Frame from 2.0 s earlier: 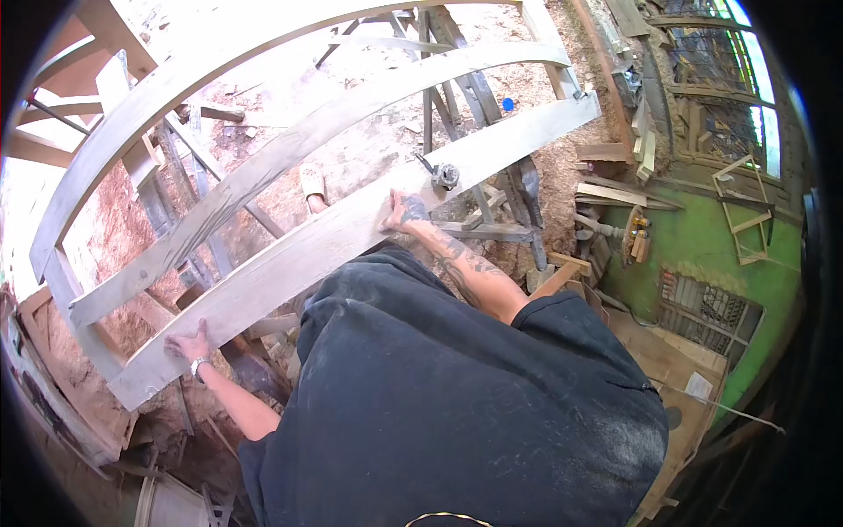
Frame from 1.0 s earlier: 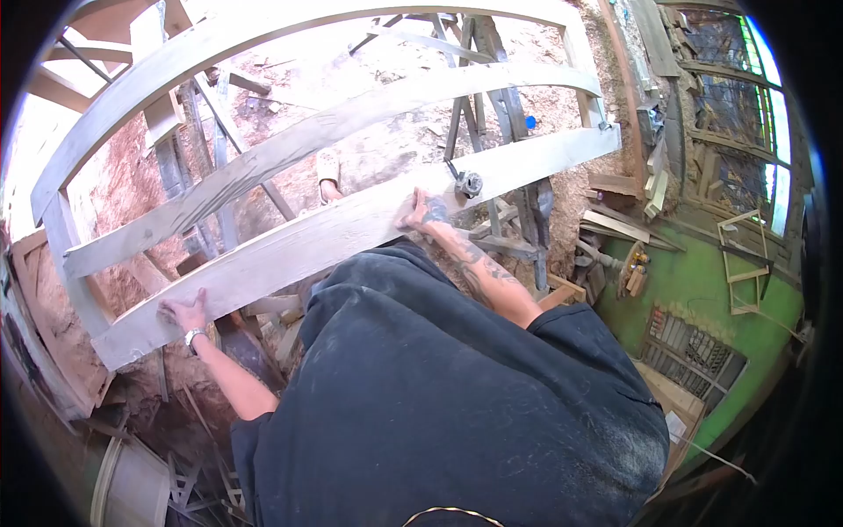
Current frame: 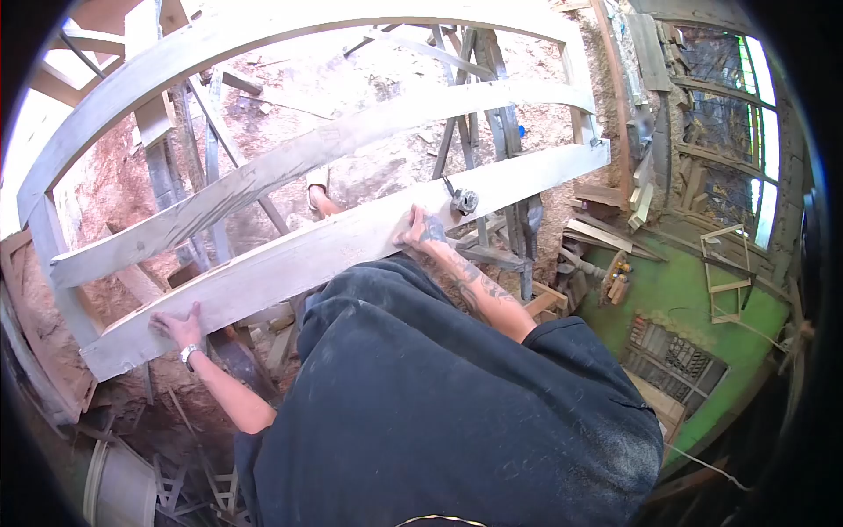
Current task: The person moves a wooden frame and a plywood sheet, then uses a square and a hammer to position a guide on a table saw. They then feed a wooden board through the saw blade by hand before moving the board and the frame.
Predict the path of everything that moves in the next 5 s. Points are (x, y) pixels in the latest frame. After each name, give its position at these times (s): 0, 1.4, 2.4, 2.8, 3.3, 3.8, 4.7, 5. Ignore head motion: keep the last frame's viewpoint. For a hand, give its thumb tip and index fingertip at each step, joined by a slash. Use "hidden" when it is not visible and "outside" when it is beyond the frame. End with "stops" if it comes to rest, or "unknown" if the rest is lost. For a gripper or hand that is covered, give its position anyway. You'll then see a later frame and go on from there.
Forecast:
pale wooden frame: (316, 174) (277, 204) (299, 154) (278, 120) (268, 111) (238, 126) stops
left hand: (196, 304)/(151, 315) (200, 304)/(148, 317) (196, 302)/(156, 320) (296, 320)/(262, 327) (386, 364)/(384, 362) (390, 393)/(387, 388) (331, 449)/(333, 446) (292, 471)/(293, 468)
right hand: (395, 239)/(412, 221) (396, 238)/(412, 222) (398, 241)/(414, 221) (396, 238)/(411, 216) (391, 224)/(404, 207) (394, 284)/(400, 267) (273, 430)/(271, 422) (204, 430)/(208, 426)

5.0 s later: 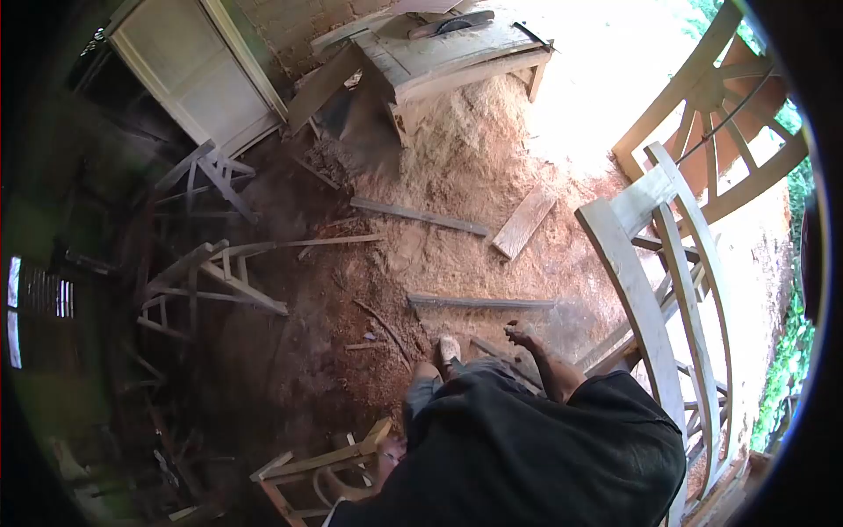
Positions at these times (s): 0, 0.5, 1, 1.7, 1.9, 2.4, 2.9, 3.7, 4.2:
reddish plywood sheet: (428, 5) (428, 5) (428, 5) outside outside (420, 6) (424, 36) (591, 65) (625, 109)
left hand: (393, 428)/(400, 430) (364, 255)/(367, 259) (347, 150)/(348, 156) (386, 112)/(388, 119) (379, 107)/(381, 110) (346, 64)/(357, 74) (385, 89)/(388, 100) (539, 33)/(533, 40) (589, 75)/(585, 77)
right hand: (503, 325)/(502, 330) (494, 240)/(490, 255) (493, 99)/(491, 107) (439, 2)/(438, 5) outside/(449, 7) (447, 20)/(445, 31) (457, 10)/(461, 24) (622, 83)/(618, 87) (652, 117)/(644, 116)

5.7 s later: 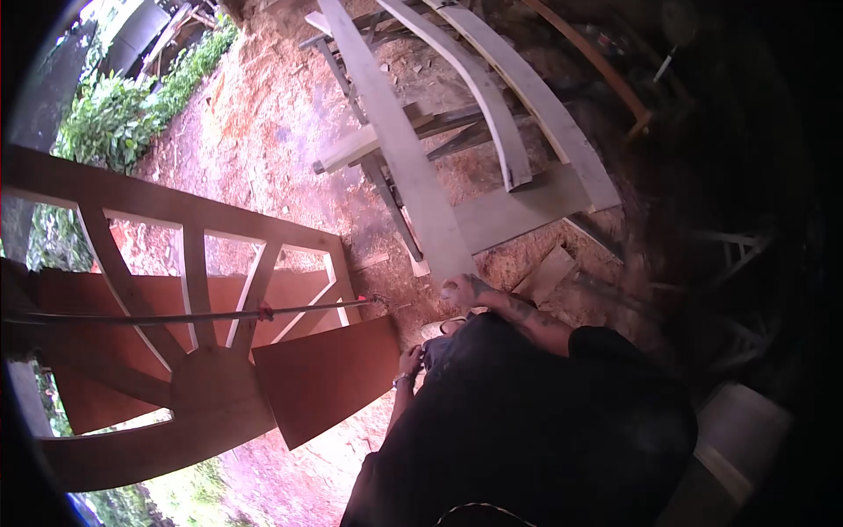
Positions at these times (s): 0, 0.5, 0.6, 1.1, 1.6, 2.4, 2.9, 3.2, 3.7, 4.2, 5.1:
left hand: (420, 346)/(419, 343) (490, 355)/(483, 357) (504, 340)/(498, 340) (597, 202)/(592, 190) (610, 195)/(582, 170) (594, 153)/(577, 158) (579, 115)/(575, 131) (551, 66)/(539, 72) (541, 33)/(536, 41) (489, 28)/(490, 33) (433, 12)/(445, 26)
right hand: (444, 291)/(446, 290) (598, 285)/(596, 288) (622, 288)/(619, 289) (657, 312)/(653, 315) (691, 265)/(687, 270) (678, 119)/(678, 122) (644, 75)/(644, 80) (615, 36)/(617, 38) outside outside outside

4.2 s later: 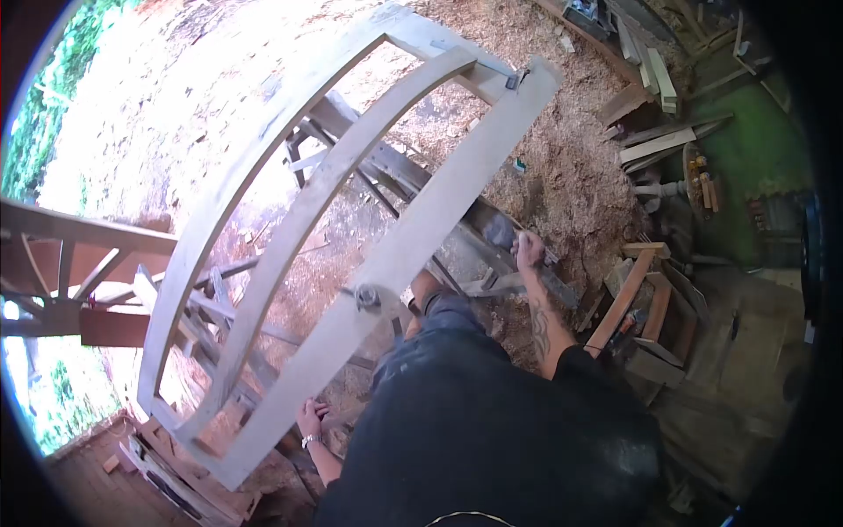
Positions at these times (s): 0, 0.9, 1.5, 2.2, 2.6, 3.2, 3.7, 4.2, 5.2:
curved wooden slat: (303, 217) (303, 217) (355, 175) (349, 177) (223, 366) stops
metal try square: (507, 78) (504, 67) (464, 73) (462, 74) (447, 85) (429, 160) (374, 222) (324, 343) (350, 461)
left hand: (309, 396)/(314, 393) (262, 328)/(276, 338) (243, 283)/(264, 269) (236, 288)/(260, 277) (262, 284)/(278, 282) (310, 340)/(284, 346) (344, 376)/(316, 389) (442, 404)/(447, 403) (457, 433)/(456, 430)
right hand: (522, 233)/(516, 239) (504, 69)/(512, 74) (453, 68)/(442, 78) (432, 70)/(427, 76) (444, 84)/(432, 90) (411, 153)/(404, 167) (356, 218)/(367, 228) (349, 349)/(360, 336) (366, 452)/(365, 438)

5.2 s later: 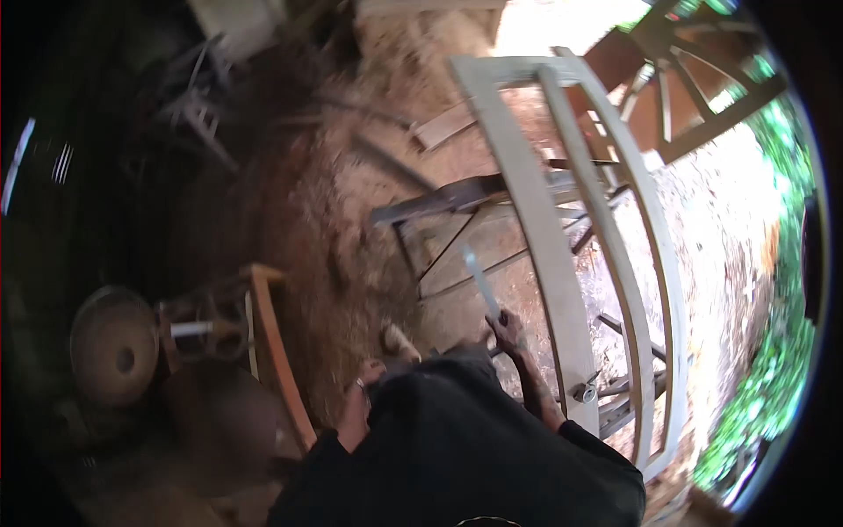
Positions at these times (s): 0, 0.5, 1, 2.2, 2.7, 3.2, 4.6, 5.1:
metal try square: (483, 287) (361, 223) (357, 133) hidden (538, 34) hidden outside outside
left hand: (386, 366)/(383, 362) (324, 371)/(326, 371) (246, 214)/(249, 213) (368, 29)/(370, 28) outside outside outside outside
right hand: (487, 316)/(498, 323) (363, 238)/(369, 246) (340, 132)/(341, 131) (422, 71)/(418, 81) (535, 19)/(533, 22) (566, 19)/(564, 23) outside outside

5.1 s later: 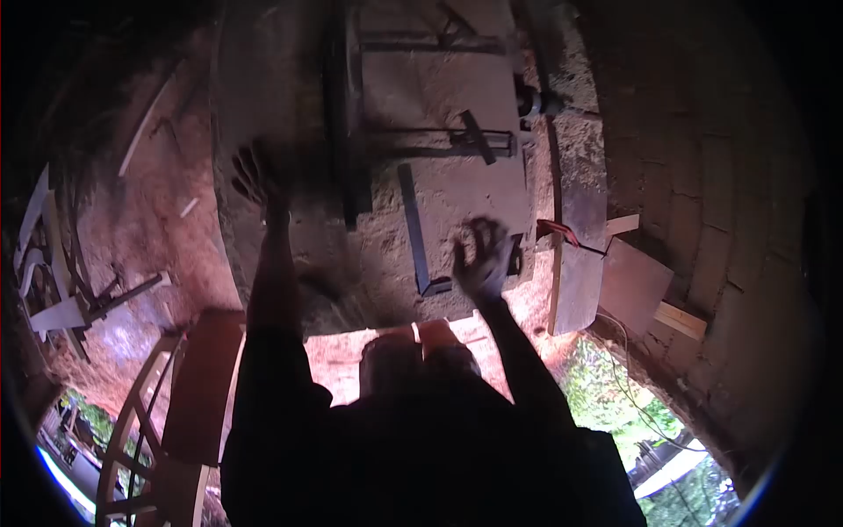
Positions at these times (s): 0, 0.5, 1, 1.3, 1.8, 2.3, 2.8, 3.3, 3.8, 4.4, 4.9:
metal T-handle screw: (477, 137) (472, 127) (462, 136) (480, 135) (458, 140) (474, 133) stops
left hand: (284, 156)/(256, 140) (262, 123)/(235, 112) (259, 120)/(231, 110) (259, 122)/(235, 112) (261, 121)/(234, 111) (259, 121)/(233, 112) (259, 117)/(234, 108) (260, 118)/(234, 108) (264, 123)/(233, 110) (255, 121)/(230, 112) (258, 124)/(232, 113)
right hand: (457, 240)/(471, 220) (458, 129)/(464, 120) (460, 135)/(454, 109) (459, 130)/(473, 124) (474, 146)/(449, 144) (483, 147)/(462, 129) (439, 15)/(455, 14) (438, 21)/(437, 11) (447, 16)/(452, 21) (457, 13)/(477, 7) (468, 29)/(458, 16)

